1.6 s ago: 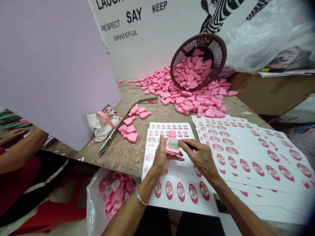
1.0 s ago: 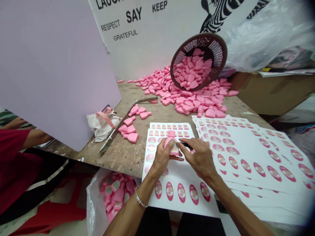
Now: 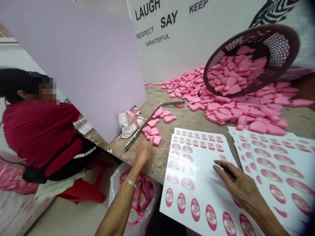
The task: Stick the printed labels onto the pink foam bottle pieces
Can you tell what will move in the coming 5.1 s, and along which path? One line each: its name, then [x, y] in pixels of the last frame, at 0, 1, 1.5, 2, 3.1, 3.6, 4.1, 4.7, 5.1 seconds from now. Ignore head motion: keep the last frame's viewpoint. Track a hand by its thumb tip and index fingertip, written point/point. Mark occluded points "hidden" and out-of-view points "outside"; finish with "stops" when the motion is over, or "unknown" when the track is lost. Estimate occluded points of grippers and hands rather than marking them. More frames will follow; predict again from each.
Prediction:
pink foam bottle: [156, 140] [188, 157] [185, 156] [184, 156] [154, 161] [150, 163] [151, 164] [158, 169] [170, 174]
black tweezers: [226, 170] [262, 206] [259, 197] [262, 218] hidden [214, 222] [227, 211] [230, 198] outside
label sheet with pink stickers: [203, 175] [216, 182] [215, 183] [208, 179] [200, 172] [198, 168] [197, 166] [197, 156] [265, 183]
left hand: [152, 140]/[148, 145] [193, 158]/[188, 156] [189, 156]/[185, 155] [190, 156]/[184, 156] [158, 160]/[158, 159] [155, 162]/[154, 162] [156, 163]/[156, 163] [163, 167]/[162, 165] [172, 173]/[171, 169]
right hand: [214, 167]/[215, 162] [256, 204]/[261, 208] [245, 187]/[259, 206] [256, 212]/[255, 209] outside/[218, 226] [229, 222]/[217, 223] [223, 212]/[222, 215] [236, 197]/[231, 199] outside

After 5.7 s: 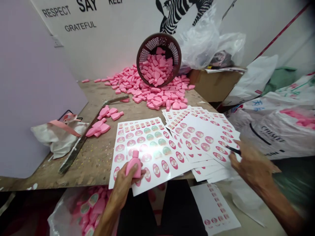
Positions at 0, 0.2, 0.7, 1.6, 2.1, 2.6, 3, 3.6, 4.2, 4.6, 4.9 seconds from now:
pink foam bottle: [134, 166] [126, 166] [114, 169] [151, 152] [149, 153] [149, 153] [148, 153] [145, 155] [143, 155] [139, 155] [138, 157]
black tweezers: [234, 150] [196, 152] [177, 161] [169, 150] [167, 155] [170, 152] [170, 154] [164, 153] [160, 154] [163, 147] [160, 149]
green printed label: [167, 151] [167, 151] [155, 153] [160, 152] [158, 154] [159, 154] [158, 155] [146, 154] [144, 155] [139, 156] [138, 158]
green printed label: [157, 154] [157, 154] [145, 155] hidden hidden hidden hidden hidden hidden hidden hidden
left hand: [140, 163]/[139, 161] [133, 164]/[133, 162] [118, 167]/[116, 166] [155, 148]/[155, 150] [155, 150]/[155, 152] [154, 150]/[155, 152] [152, 149]/[153, 150] [137, 148]/[150, 149] [137, 149]/[149, 148] [140, 153]/[147, 150] [129, 151]/[146, 150]
right hand: [230, 151]/[229, 142] [193, 152]/[195, 145] [173, 159]/[175, 157] [165, 148]/[168, 151] [164, 153]/[166, 156] [165, 151]/[167, 152] [164, 153]/[168, 153] [154, 151]/[153, 149] [152, 153]/[152, 149] [154, 148]/[156, 141] [154, 150]/[154, 145]

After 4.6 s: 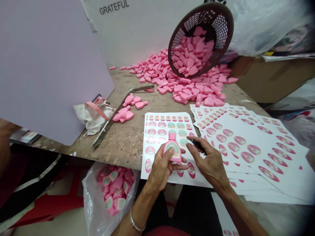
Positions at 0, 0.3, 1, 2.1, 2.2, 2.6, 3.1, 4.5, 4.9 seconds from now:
pink foam bottle: [172, 149] [170, 151] [147, 154] [128, 139] stops
pink foam bottle: [118, 117] [118, 117] [118, 117] [146, 138] [157, 144] [166, 150] [163, 149] [163, 158] [133, 150]
black tweezers: [197, 145] [194, 147] [185, 141] [186, 149] [186, 149] [186, 151] [198, 149] [182, 139] [194, 142]
green printed label: [173, 150] [170, 152] [147, 155] [128, 139] stops
green printed label: hidden hidden [175, 153] [175, 153] [175, 153] [176, 153] [182, 148] [163, 158] [133, 150]
left hand: [172, 146]/[178, 144] [158, 142]/[176, 145] [148, 148]/[152, 151] [153, 138]/[149, 135] [163, 143]/[159, 141] [172, 147]/[170, 147] [164, 144]/[167, 146] [161, 151]/[166, 152] [132, 129]/[129, 128]
right hand: [187, 144]/[188, 137] [187, 146]/[185, 141] [174, 141]/[177, 136] [183, 149]/[184, 148] [183, 149]/[184, 149] [181, 150]/[184, 151] [187, 146]/[191, 148] [169, 143]/[176, 132] [185, 144]/[187, 138]

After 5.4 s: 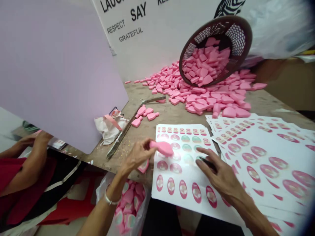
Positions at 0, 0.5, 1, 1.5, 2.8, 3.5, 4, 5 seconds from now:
pink foam bottle: [163, 148] [172, 175] [180, 160] [181, 161] [178, 163] [179, 164] [182, 169] [143, 165]
black tweezers: [209, 163] [197, 182] [201, 157] [201, 157] [206, 163] [200, 167] [193, 159] [193, 163]
green printed label: hidden hidden [191, 159] [191, 159] [186, 162] [179, 165] [182, 168] [143, 165]
left hand: [156, 148]/[156, 147] [177, 173]/[179, 171] [184, 154]/[184, 155] [184, 155]/[184, 156] [168, 152]/[183, 156] [167, 153]/[183, 156] [173, 163]/[181, 163] [143, 126]/[137, 121]
right hand: [197, 161]/[196, 152] [187, 176]/[186, 173] [197, 156]/[199, 159] [195, 155]/[197, 157] [194, 160]/[193, 156] [186, 163]/[185, 161] [179, 165]/[187, 147] [187, 163]/[188, 160]

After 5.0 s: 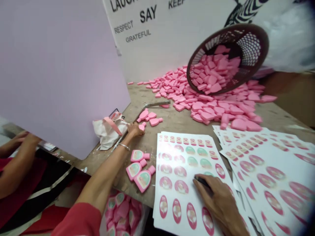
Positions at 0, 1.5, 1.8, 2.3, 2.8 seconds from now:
pink foam bottle: [141, 127] [186, 167] [185, 167] [186, 167] [186, 169]
black tweezers: [204, 184] [208, 165] [206, 164] [212, 171] [210, 174]
green printed label: [192, 161] [194, 162] [192, 162] [189, 166] [186, 168]
left hand: [145, 132]/[139, 126] [189, 160]/[188, 161] [190, 160]/[188, 160] [173, 157]/[189, 165] [173, 156]/[189, 159]
right hand: [196, 183]/[196, 178] [203, 162]/[205, 165] [199, 162]/[205, 164] [199, 166]/[195, 161] [195, 168]/[192, 164]

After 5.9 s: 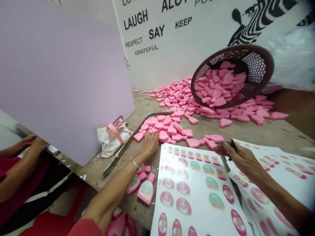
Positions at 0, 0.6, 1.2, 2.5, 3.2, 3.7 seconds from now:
pink foam bottle: [153, 132] [186, 189] [191, 193] [200, 201] [206, 208] [210, 211]
black tweezers: [233, 147] [205, 204] [231, 203] [265, 223] [242, 230] [225, 205]
green printed label: [217, 201] [215, 202] [213, 202] [229, 204] [208, 211] [211, 213]
left hand: [157, 140]/[160, 135] [194, 188]/[196, 184] [200, 191]/[194, 191] [195, 188]/[203, 194] [191, 187]/[212, 196] [206, 207]/[201, 199]
right hand: [222, 140]/[218, 143] [193, 198]/[193, 209] [227, 199]/[226, 200] [241, 209]/[245, 214] [221, 213]/[215, 202] [208, 207]/[217, 184]

